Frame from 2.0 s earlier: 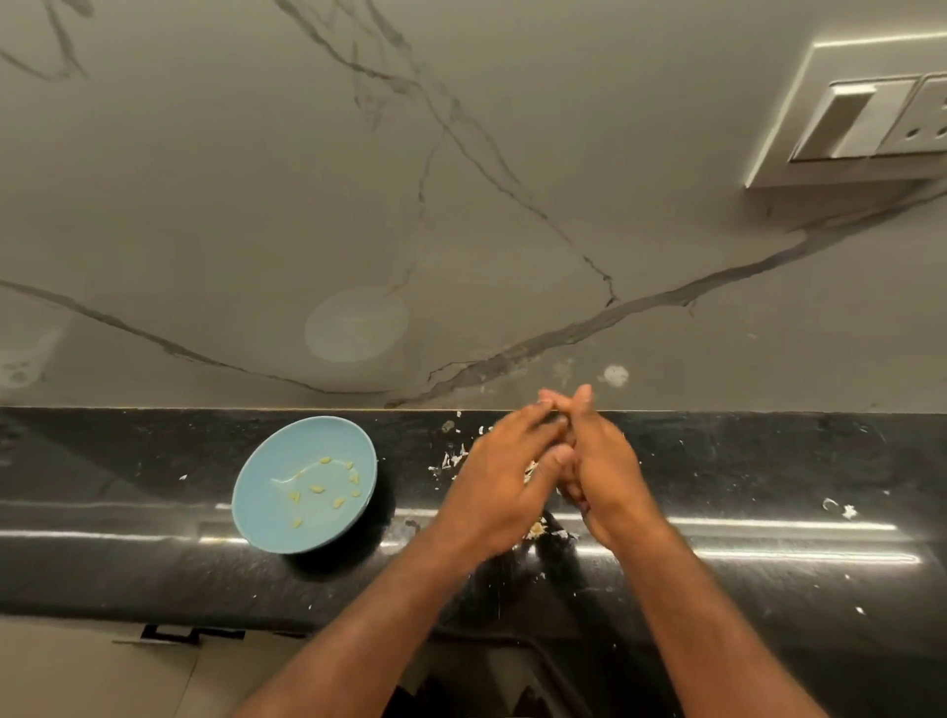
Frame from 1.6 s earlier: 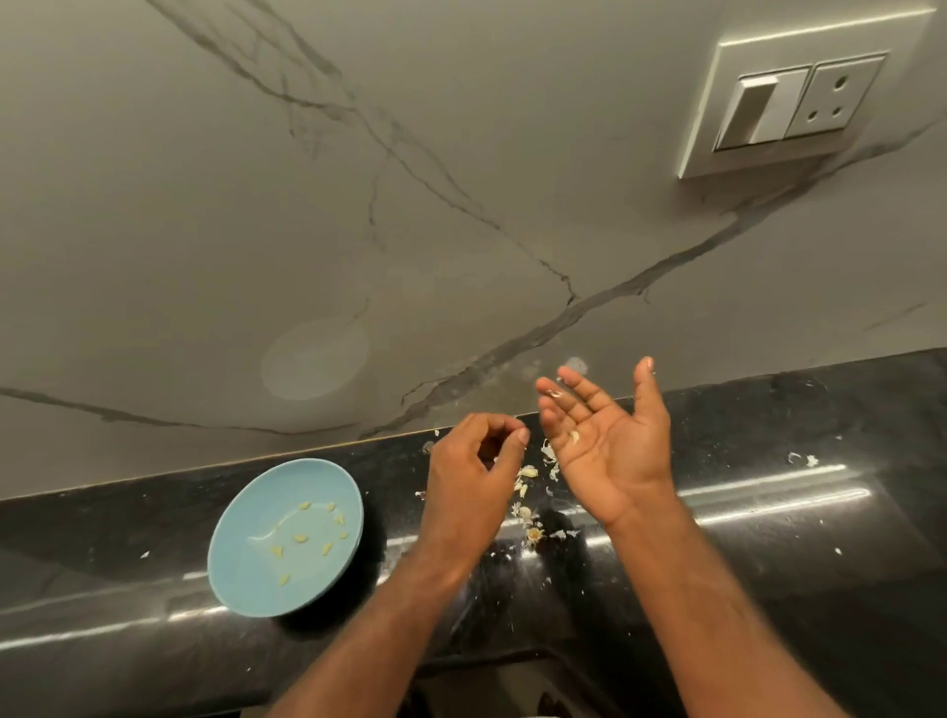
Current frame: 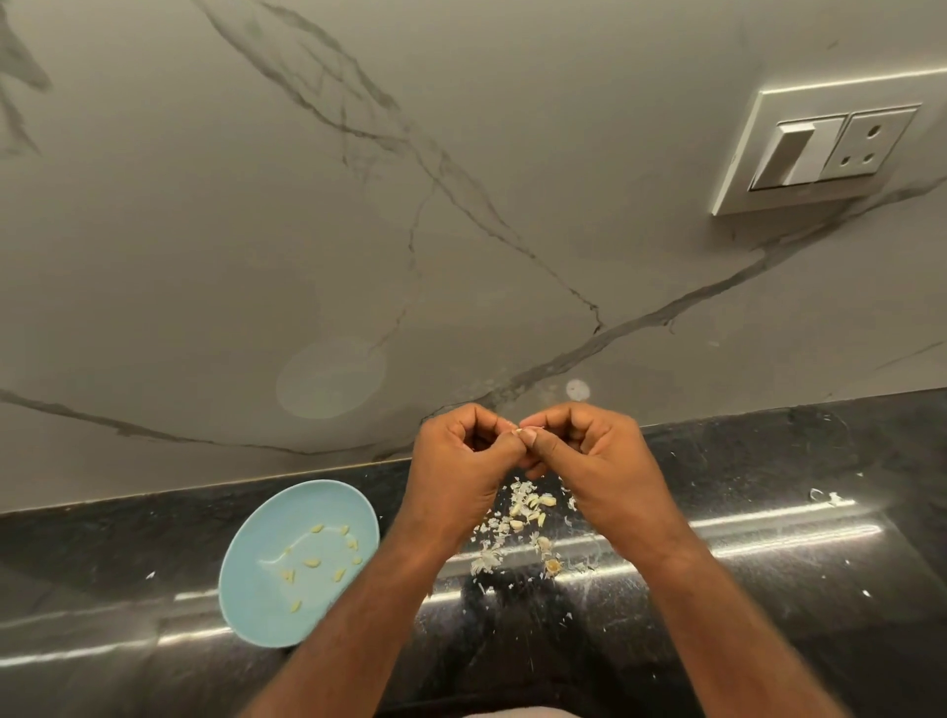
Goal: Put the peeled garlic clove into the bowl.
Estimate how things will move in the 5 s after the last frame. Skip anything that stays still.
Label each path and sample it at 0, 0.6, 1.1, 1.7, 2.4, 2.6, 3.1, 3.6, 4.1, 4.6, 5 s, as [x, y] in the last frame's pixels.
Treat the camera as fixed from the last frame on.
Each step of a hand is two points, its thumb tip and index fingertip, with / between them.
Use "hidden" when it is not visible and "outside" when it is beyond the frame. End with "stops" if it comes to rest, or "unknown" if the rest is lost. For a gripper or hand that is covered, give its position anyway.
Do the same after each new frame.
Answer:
small garlic clove: hidden hidden hidden hidden hidden hidden hidden hidden hidden [526, 481] [518, 447]
left hand: [526, 430]/[520, 441] [505, 415]/[516, 436] [513, 429]/[522, 429] [513, 436]/[524, 448] [487, 446]/[497, 459] [457, 490]/[487, 513] [447, 553]/[459, 568] [479, 530]/[479, 558] [472, 537]/[475, 550] [503, 497]/[508, 493] [508, 447]/[516, 446]
right hand: [524, 436]/[520, 431] [530, 431]/[530, 428] [520, 440]/[518, 434] [520, 441]/[513, 433] [505, 444]/[500, 438] [456, 473]/[458, 461] [382, 501]/[361, 504] [557, 514]/[549, 489] [518, 519]/[518, 523] [532, 486]/[530, 476] [519, 457]/[518, 449]

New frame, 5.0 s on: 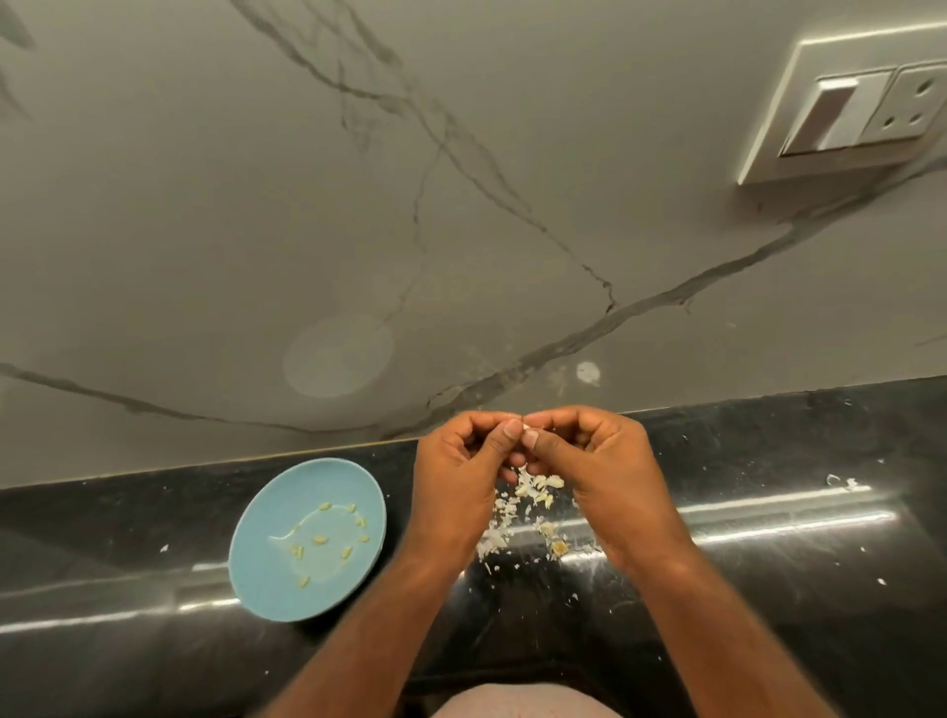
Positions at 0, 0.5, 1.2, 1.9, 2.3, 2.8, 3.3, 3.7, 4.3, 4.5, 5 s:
small garlic clove: [524, 425] [520, 394] [520, 400] [515, 400] [518, 398] [527, 404] [532, 406] [526, 413] [521, 417] [528, 413] [536, 411]
left hand: [514, 424]/[522, 424] [506, 392]/[517, 395] [509, 401]/[521, 400] [505, 397]/[512, 394] [506, 397]/[518, 396] [504, 402]/[520, 404] [521, 405]/[533, 412] [527, 415]/[529, 421] [516, 413]/[523, 421] [503, 400]/[513, 416] [520, 418]/[524, 413]
right hand: [525, 435]/[524, 427] [524, 403]/[522, 384] [526, 406]/[519, 401] [516, 417]/[513, 405] [521, 407]/[519, 407] [531, 411]/[531, 398] [534, 410]/[532, 405] [527, 418]/[527, 413] [526, 418]/[519, 411] [531, 418]/[527, 414] [540, 418]/[536, 416]

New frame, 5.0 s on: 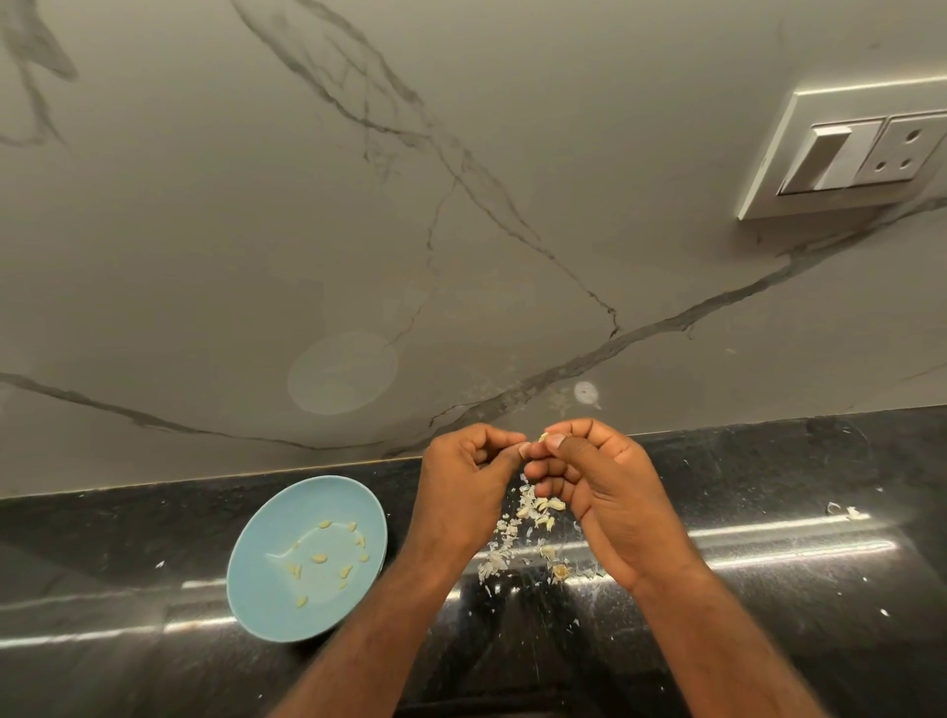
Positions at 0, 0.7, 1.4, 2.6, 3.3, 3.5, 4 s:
left hand: [527, 443]/[532, 438] [528, 446]/[533, 455] [529, 452]/[529, 473] [525, 437]/[532, 441] [528, 447]/[537, 450] [524, 444]/[528, 442] [519, 444]/[533, 439]
right hand: [547, 443]/[543, 441] [535, 445]/[533, 449] [537, 456]/[529, 466] [530, 456]/[524, 450] [527, 448]/[531, 463] stops

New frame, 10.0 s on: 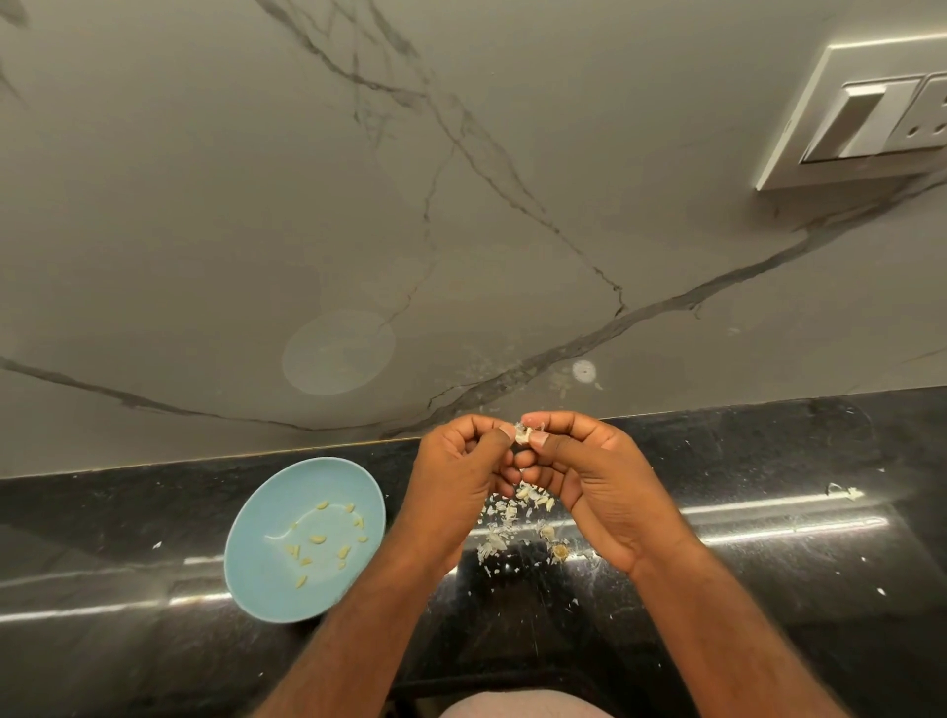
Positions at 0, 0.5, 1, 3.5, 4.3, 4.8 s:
right hand: [529, 442]/[519, 424] [530, 446]/[523, 416] [519, 452]/[511, 440] [396, 474]/[391, 486] [593, 422]/[527, 434] [538, 501]/[539, 513]

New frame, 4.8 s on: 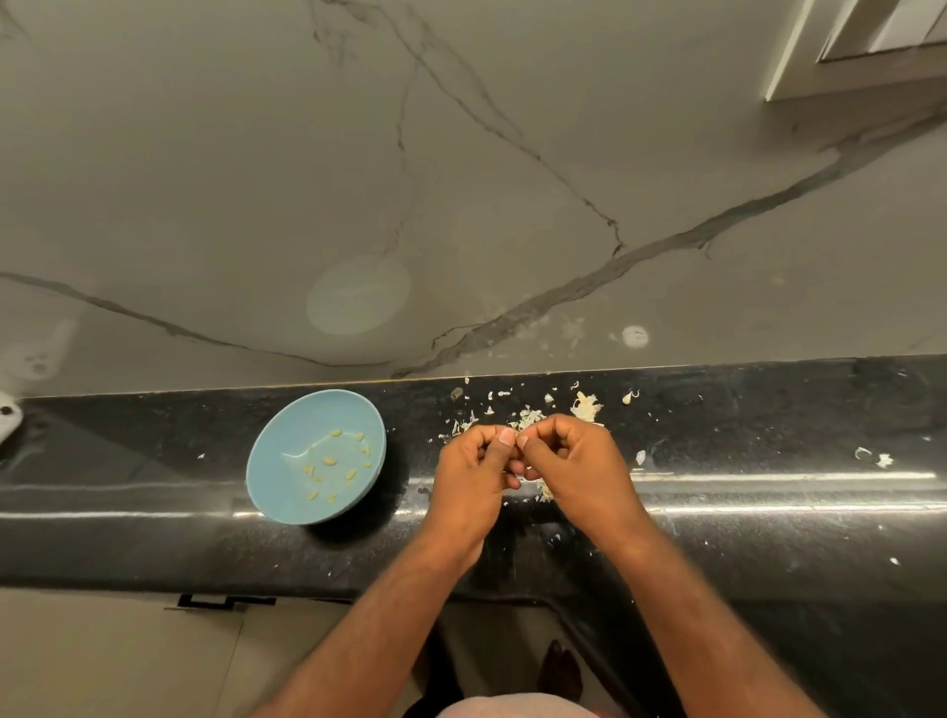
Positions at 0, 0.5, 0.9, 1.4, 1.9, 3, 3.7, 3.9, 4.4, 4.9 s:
small garlic clove: [518, 435] [513, 409] [498, 378] [478, 375] [478, 386] [473, 388] [471, 391] [480, 389] hidden hidden
left hand: [508, 444]/[523, 449] [503, 413]/[509, 420] [487, 387]/[497, 391] [475, 371]/[491, 381] [474, 386]/[486, 400] [473, 385]/[479, 391] [467, 387]/[471, 396] [453, 395]/[460, 411] [467, 446]/[478, 447] [487, 466]/[489, 470]
right hand: [516, 436]/[515, 447] [507, 408]/[511, 421] [488, 381]/[490, 395] [480, 384]/[474, 370] [478, 386]/[462, 380] [478, 389]/[461, 381] [475, 393]/[466, 395] [483, 388]/[475, 393] [389, 398]/[370, 396] [492, 371]/[487, 391]

